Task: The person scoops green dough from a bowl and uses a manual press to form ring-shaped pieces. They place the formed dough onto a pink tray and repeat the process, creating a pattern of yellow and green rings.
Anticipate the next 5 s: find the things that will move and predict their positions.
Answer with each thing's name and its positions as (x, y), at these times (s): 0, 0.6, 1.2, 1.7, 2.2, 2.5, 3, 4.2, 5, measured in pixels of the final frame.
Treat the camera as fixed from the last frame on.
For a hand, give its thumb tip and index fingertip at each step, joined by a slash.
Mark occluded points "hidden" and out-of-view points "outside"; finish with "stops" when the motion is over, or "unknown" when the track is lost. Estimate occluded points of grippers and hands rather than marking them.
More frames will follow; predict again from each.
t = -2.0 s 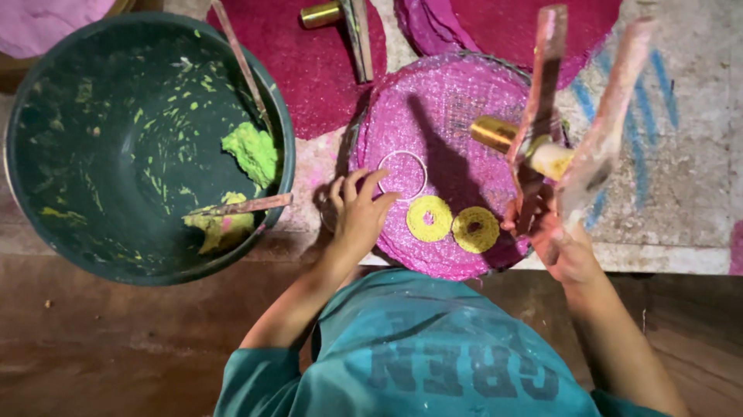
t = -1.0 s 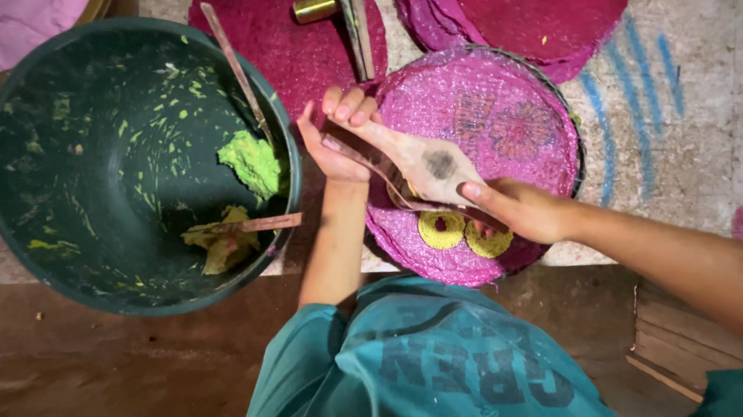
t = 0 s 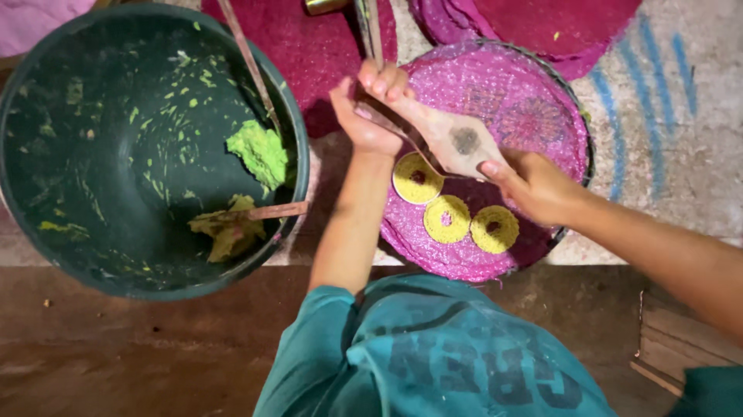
wooden press plunger with white piston: (455, 139) (575, 141) (568, 124) (446, 92) (453, 87) (436, 96) (453, 77) (537, 353) (137, 266)
wooden press half with brass barrel: (420, 151) (522, 127) (518, 122) (419, 118) (423, 109) (414, 115) (405, 67) (465, 330) (106, 326)
white plastic guide ring: (418, 177) (420, 179) (429, 125) (468, 107) stops
wooden spatula with yellow dough: (258, 213) (258, 213) (258, 213) (258, 213) (258, 213) (258, 213) (258, 213) (258, 213) (223, 219)
left hand: (343, 80)/(367, 87) (417, 209)/(415, 135) (440, 127)/(434, 71) (324, 24)/(360, 45) (346, 24)/(371, 48) (334, 26)/(359, 51) (362, 34)/(390, 32) (532, 374)/(553, 327) (105, 360)/(145, 322)
right hand: (487, 165)/(492, 179) (586, 197)/(522, 181) (580, 177)/(528, 191) (482, 109)/(489, 153) (485, 100)/(493, 119) (470, 110)/(469, 124) (488, 96)/(493, 109) (585, 328)/(604, 271) (187, 183)/(153, 188)

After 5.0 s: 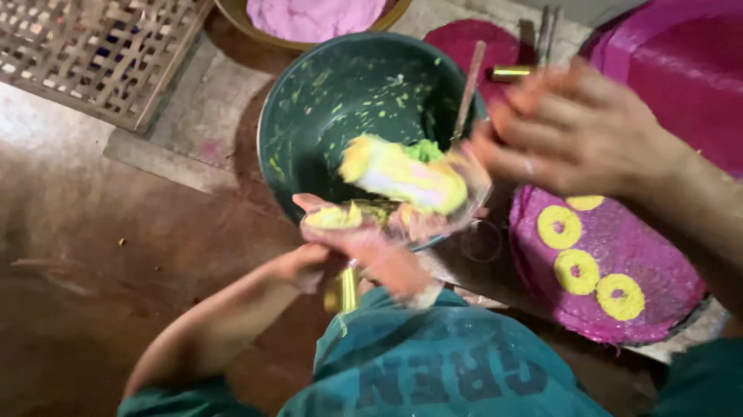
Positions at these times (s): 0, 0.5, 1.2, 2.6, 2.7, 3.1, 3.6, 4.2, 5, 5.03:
wooden press plunger with white piston: (424, 197) (314, 147) (319, 127) (368, 122) (380, 134) (355, 132) (340, 119) (321, 72) (274, 50) (275, 48)
wooden press half with brass barrel: (346, 237) (297, 216) (303, 197) (308, 192) (316, 188) (301, 190) (291, 187) (299, 165) (292, 144) (295, 143)
wooden spatula with yellow dough: (420, 198) (409, 196) (402, 235) (513, 169) (499, 161) (512, 179) (513, 191) (382, 155) stops
left hand: (342, 261)/(366, 247) (333, 194)/(313, 173) (328, 175)/(305, 150) (346, 184)/(336, 154) (358, 189)/(353, 163) (347, 200)/(334, 155) (331, 176)/(317, 136) (317, 138)/(292, 110) (307, 135)/(292, 103) (309, 138)/(293, 106)
right hand: (497, 152)/(492, 144) (435, 211)/(424, 204) (419, 248)/(397, 238) (453, 190)/(443, 175) (430, 190)/(419, 183) (427, 199)/(416, 188) (424, 202)/(414, 192) (382, 183)/(362, 139) (371, 182)/(362, 157) (371, 179)/(363, 153)

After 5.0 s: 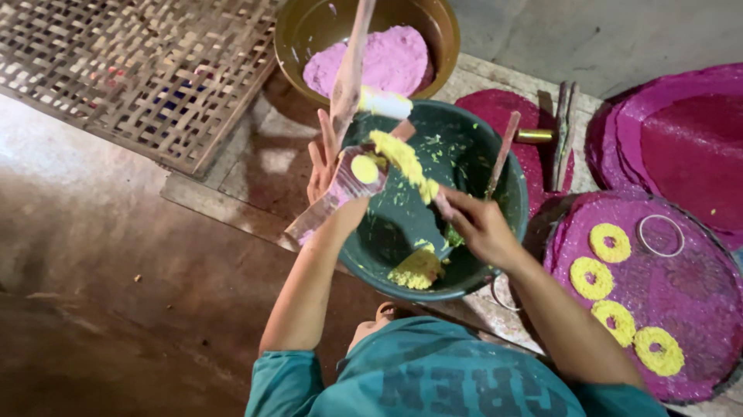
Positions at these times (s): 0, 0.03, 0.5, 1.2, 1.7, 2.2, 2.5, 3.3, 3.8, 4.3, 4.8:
wooden press plunger with white piston: (354, 93) (355, 92) (381, 94) outside outside outside outside outside outside outside (731, 282)
wooden press half with brass barrel: (360, 176) (362, 175) (353, 155) (652, 348) (683, 317) outside outside (728, 302) outside (708, 289) (665, 287)
white plastic guide ring: (661, 235) (661, 235) (661, 235) (661, 235) (661, 235) (661, 235) (661, 235) (661, 235) (661, 235) (622, 266) (622, 261)
wooden spatula with yellow dough: (435, 195) (433, 192) (446, 247) (426, 208) stops
round pink mesh tray: (648, 295) (648, 295) (648, 295) (648, 295) (648, 295) (612, 287) (630, 291) (633, 280) (651, 281) (683, 273) (683, 273)
left hand: (374, 169)/(364, 139) (375, 171)/(365, 141) (383, 179)/(380, 163) (647, 359)/(647, 336) (687, 344)/(708, 312) (565, 208)/(560, 200) (553, 281)/(527, 257) (548, 276)/(536, 258) (559, 287)/(536, 253) (606, 290)/(617, 271) (630, 187)/(679, 186)
right hand: (434, 214)/(426, 190) (434, 211)/(427, 187) (464, 246)/(448, 214) outside outside/(705, 394) outside outside (704, 385)/(710, 352) (732, 383)/(729, 341) (708, 378)/(687, 347) outside/(679, 333)

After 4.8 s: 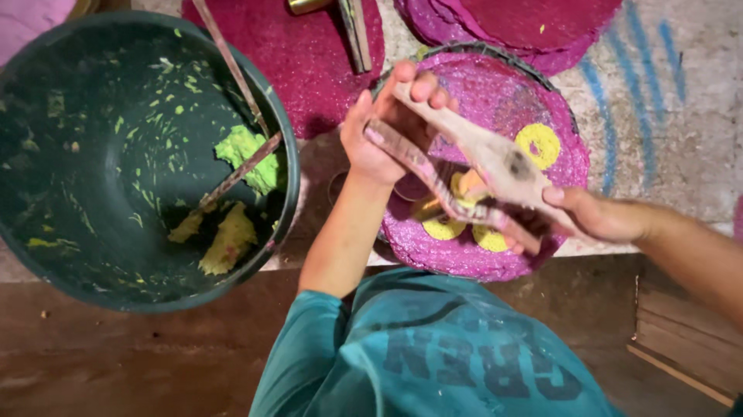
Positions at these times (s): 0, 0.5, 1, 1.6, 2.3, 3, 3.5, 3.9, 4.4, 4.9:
wooden press plunger with white piston: (505, 168) (443, 157) (439, 141) (449, 129) (644, 176) (555, 192) (503, 165) (518, 146) (527, 151) (584, 137)
wooden press half with brass barrel: (447, 199) (409, 177) (401, 153) (400, 121) (585, 156) (506, 209) (469, 180) (485, 155) (495, 156) (544, 124)
white plastic guide ring: (412, 180) (412, 180) (412, 180) (412, 180) (454, 162) (495, 180) (495, 180) (495, 180) (495, 180) (476, 181)
left hand: (351, 102)/(409, 74) (325, 91)/(346, 91) (333, 66)/(351, 74) (350, 55)/(390, 52) (441, 193)/(447, 118) (450, 85)/(518, 88) (404, 84)/(428, 104) (428, 67)/(446, 88) (440, 81)/(452, 100) (463, 209)/(472, 136)
right hand: (542, 191)/(496, 221) (482, 176)/(481, 220) (472, 168)/(473, 193) (488, 161)/(478, 147) (638, 246)/(581, 215) (584, 218)/(546, 250) (532, 180)/(532, 219) (543, 167)/(543, 177) (553, 169)/(552, 180) (620, 194)/(580, 171)

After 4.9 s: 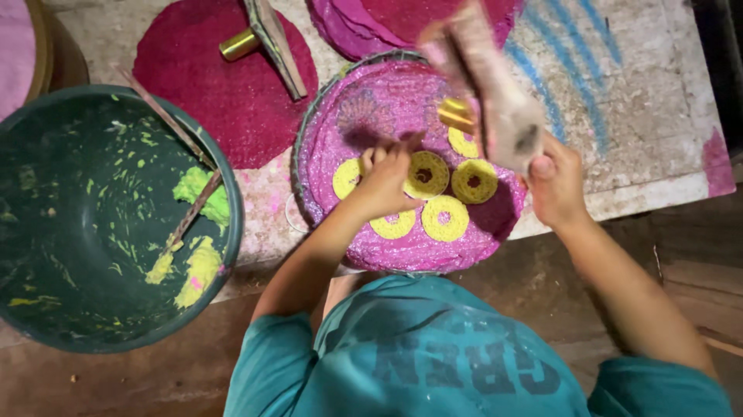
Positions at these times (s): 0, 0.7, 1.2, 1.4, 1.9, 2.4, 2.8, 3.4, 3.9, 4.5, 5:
wooden press plunger with white piston: (505, 116) (439, 247) (386, 405) (304, 405) outside outside (17, 290) (25, 277) (30, 252) (25, 261) outside
wooden press half with brass barrel: (467, 110) (408, 214) (337, 396) (144, 381) (17, 375) (54, 368) (74, 358) (36, 379) (40, 347) (12, 368) outside
white plastic guide ring: (425, 175) (378, 120) stops
wooden spatula with yellow dough: (189, 218) (189, 218) (189, 218) (189, 218) (199, 219) (281, 222) (242, 273) (201, 214) (168, 260) (128, 250) (142, 260)
lump of yellow dough: (200, 272) (200, 272) (200, 272) (200, 272) (200, 272) (200, 272) (189, 303) (173, 310) stops
left hand: (422, 204)/(416, 132) (442, 268)/(462, 201) (328, 390)/(324, 364) (178, 393)/(191, 358) (71, 350)/(48, 335) (76, 326)/(9, 323) (74, 321)/(26, 308) (73, 339)/(14, 319) (84, 314)/(49, 279) (64, 331)/(11, 291) (23, 340)/outside
right hand: (543, 164)/(515, 148) (498, 274)/(523, 208) (414, 416)/(422, 354) (323, 395)/(337, 345) (140, 257)/(130, 246) (236, 257)/(246, 252) (213, 312)/(209, 306) (123, 294)/(136, 278) (54, 352)/(45, 330) (28, 353)/(23, 344) (56, 348)/(43, 329)

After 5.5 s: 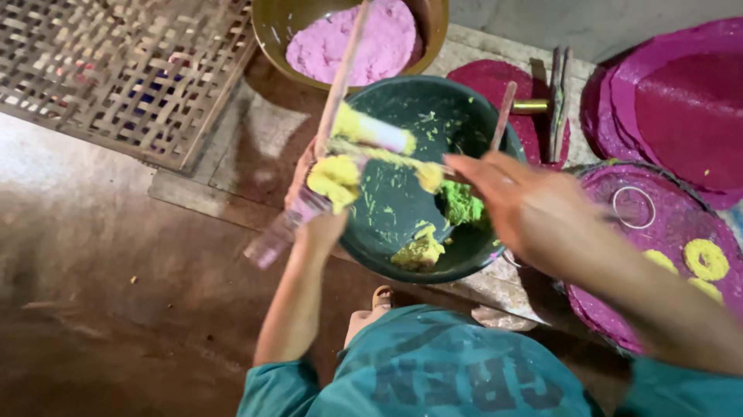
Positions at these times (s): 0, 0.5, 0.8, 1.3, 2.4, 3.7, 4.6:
wooden press plunger with white piston: (346, 116) (366, 83) (344, 73) (600, 202) outside (698, 274) (657, 230)
wooden press half with brass barrel: (313, 203) (357, 181) (336, 135) (478, 255) (699, 275) (641, 272) (619, 233)
wooden spatula with yellow dough: (464, 176) (441, 176) (428, 218) hidden (457, 235) stops
round pink mesh tray: (648, 261) (648, 261) (648, 261) (648, 261) (662, 259) (658, 246) (658, 246)
left hand: (356, 174)/(334, 145) (379, 167)/(363, 131) (344, 135)/(326, 102) (476, 270)/(495, 257) (622, 204)/(614, 160) (600, 173)/(661, 170) (578, 160)/(595, 166)
right hand: (483, 196)/(454, 165) (444, 202)/(435, 172) (439, 231)/(424, 203) (624, 212)/(632, 132) outside/(706, 351) (725, 314)/(644, 325) (686, 257)/(674, 298)

